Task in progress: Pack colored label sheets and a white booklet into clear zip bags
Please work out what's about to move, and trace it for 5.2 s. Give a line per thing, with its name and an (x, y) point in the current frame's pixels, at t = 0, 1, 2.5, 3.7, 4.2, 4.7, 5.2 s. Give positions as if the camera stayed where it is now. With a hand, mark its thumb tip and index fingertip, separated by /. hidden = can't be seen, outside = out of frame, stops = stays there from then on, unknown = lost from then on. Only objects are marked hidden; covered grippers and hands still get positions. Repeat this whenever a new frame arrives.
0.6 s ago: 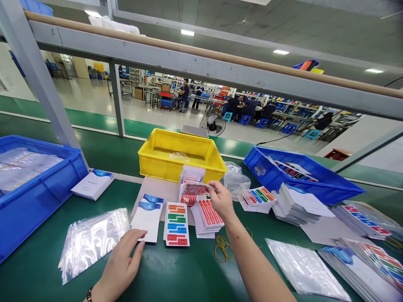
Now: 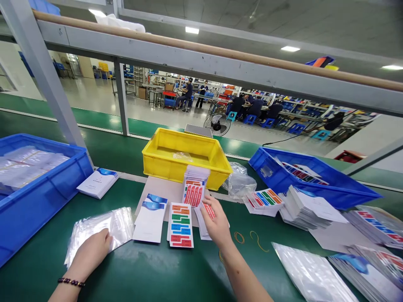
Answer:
clear zip bag: (104, 230) (153, 259) (158, 252) (154, 248) (154, 284) (147, 288) (177, 278)
white booklet with blue top: (150, 218) (150, 218) (150, 218) (150, 218) (150, 218) (150, 219) (147, 264)
left hand: (109, 235)/(107, 245) (155, 245)/(149, 268) (163, 262)/(163, 277) (156, 257)/(151, 284) (139, 285)/(143, 298) (141, 249)/(145, 269) (148, 252)/(152, 255)
right hand: (203, 208)/(202, 202) (160, 255)/(150, 249) (169, 262)/(166, 273) (166, 270)/(158, 262) (164, 292)/(169, 296) (156, 241)/(151, 239) (185, 246)/(175, 225)

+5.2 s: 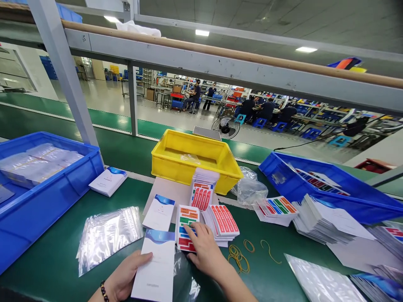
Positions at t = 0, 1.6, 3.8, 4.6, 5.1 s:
clear zip bag: (185, 282) (185, 282) hidden (200, 265) (196, 268)
white booklet with blue top: (156, 265) (202, 257) hidden hidden hidden
multicolored label sheet: (188, 228) (188, 256) hidden hidden hidden
red label sheet: (224, 219) (225, 217) (255, 253) hidden hidden
left hand: (156, 253)/(160, 256) (188, 250)/(184, 254) unknown
right hand: (192, 250)/(183, 227) (228, 216)/(232, 218) (240, 241)/(228, 231) (211, 270)/(205, 271) (210, 263)/(209, 275)

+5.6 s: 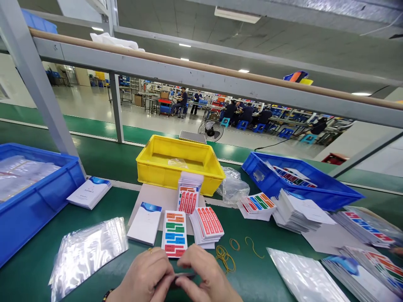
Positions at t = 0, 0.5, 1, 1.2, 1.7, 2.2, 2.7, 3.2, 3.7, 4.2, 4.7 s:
clear zip bag: (181, 278) (194, 198) (189, 200) stops
clear zip bag: hidden (93, 246) (96, 243) (99, 246) (133, 282) (140, 267) (141, 263) (154, 286) (146, 281) (140, 299) (200, 286)
white booklet with blue top: (145, 222) (145, 222) (145, 222) (145, 222) (145, 222) (145, 222) (145, 222) (145, 222) (145, 222) (145, 222) (142, 240)
left hand: (169, 269)/(171, 284) (120, 236)/(122, 246) (100, 247)/(97, 259) (114, 247)/(109, 262) (147, 255)/(143, 277) (149, 263)/(142, 283) (149, 260)/(143, 286) (154, 282)/outside (145, 275)/(148, 283) (135, 293)/outside (127, 245)/(144, 269)
right hand: (181, 274)/(178, 273) (206, 193)/(203, 195) (201, 197)/(205, 189) (185, 219)/(183, 217) (155, 268)/(143, 253) (156, 260)/(154, 276) (153, 264)/(154, 279) (158, 269)/(165, 288) (161, 279)/(151, 283) (149, 250)/(146, 252) (144, 261)/(146, 265)

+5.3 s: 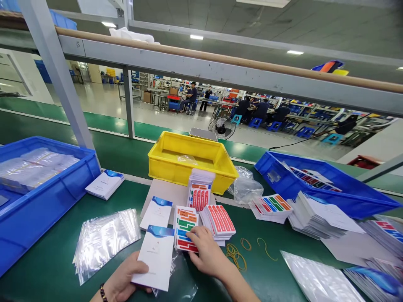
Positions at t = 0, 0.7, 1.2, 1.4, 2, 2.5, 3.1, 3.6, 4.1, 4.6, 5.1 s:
clear zip bag: (180, 281) (180, 281) (180, 281) (180, 281) (180, 281) (180, 281) (180, 281) (202, 265) (199, 265) (198, 266) (194, 270)
white booklet with blue top: (155, 257) (170, 266) (212, 269) (203, 263) (195, 255) (187, 255) (189, 258) (210, 236) (210, 239) (205, 248) hidden
multicolored label sheet: (186, 229) (175, 270) (202, 270) (194, 262) (186, 256) (187, 261) (189, 260) (213, 238) (214, 241) (211, 251) hidden
red label sheet: (221, 218) (221, 218) (218, 215) (218, 215) (224, 219) (185, 258) (189, 260) (211, 238) (209, 242) (203, 251) hidden
left hand: (153, 267)/(160, 256) (168, 254)/(171, 260) (195, 258)/(198, 268) (190, 251)/(191, 260) (182, 239)/(185, 246) (185, 249)/(188, 250) (189, 257)/(193, 258) (188, 269)/(201, 273) (184, 263)/(196, 269) (186, 262)/(198, 269) (187, 266)/(195, 276)
right hand: (192, 250)/(185, 237) (186, 272)/(181, 265) (214, 220)/(221, 219) (215, 219)/(222, 223) (234, 217)/(233, 225) (196, 250)/(199, 255) (199, 247)/(199, 238) (231, 236)/(223, 228) (225, 238)/(215, 229) (215, 243)/(207, 240) (205, 277)/(198, 277)

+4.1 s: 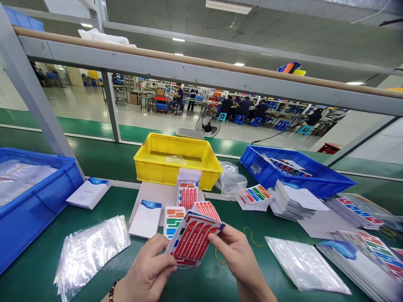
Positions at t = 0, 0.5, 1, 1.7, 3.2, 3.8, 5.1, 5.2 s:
clear zip bag: (186, 263) (185, 265) (181, 270) (177, 269) (188, 190) (184, 197) (189, 187) (188, 187)
white booklet with blue top: (193, 237) (187, 246) hidden hidden hidden hidden hidden hidden
multicolored label sheet: (191, 238) (186, 248) hidden hidden hidden hidden hidden hidden
red label sheet: (194, 239) (188, 249) hidden hidden (188, 194) (184, 198) (189, 189) (189, 189)
clear zip bag: hidden hidden hidden hidden (99, 242) (107, 252) (138, 270) (139, 269)
left hand: (171, 263)/(182, 268) (172, 263)/(184, 268) (172, 266)/(180, 275) (164, 261)/(167, 274) (107, 247)/(99, 263) (116, 254)/(114, 273) (148, 253)/(139, 269) (148, 254)/(139, 269)
right hand: (207, 233)/(199, 225) (199, 239)/(192, 237) (191, 274)/(184, 276) (193, 263)/(189, 274) (194, 183)/(192, 184) (167, 239)/(163, 241) (176, 198)/(178, 194) (177, 199)/(178, 195)

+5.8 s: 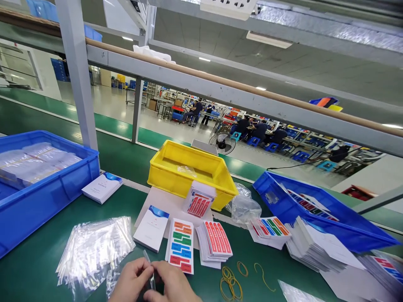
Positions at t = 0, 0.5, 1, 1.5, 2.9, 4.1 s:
clear zip bag: (148, 273) (143, 275) (155, 279) (147, 299) hidden outside
white booklet with blue top: (151, 227) (151, 227) (151, 227) (152, 226) (165, 292) (166, 278)
multicolored label sheet: (181, 245) (181, 245) (181, 245) (181, 245) (154, 283) (169, 277)
red label sheet: (218, 238) (218, 238) (218, 238) (218, 238) (218, 238) (173, 275)
left hand: (156, 264)/(147, 279) (156, 276)/(145, 291) (154, 268)/(156, 273) (140, 291)/(141, 301) (157, 265)/(157, 275) (173, 262)/(179, 271)
right hand: (150, 294)/(150, 267) (165, 268)/(162, 280) (165, 275)/(155, 278) (153, 254)/(150, 246) (178, 285)/(172, 279) outside/(160, 301)

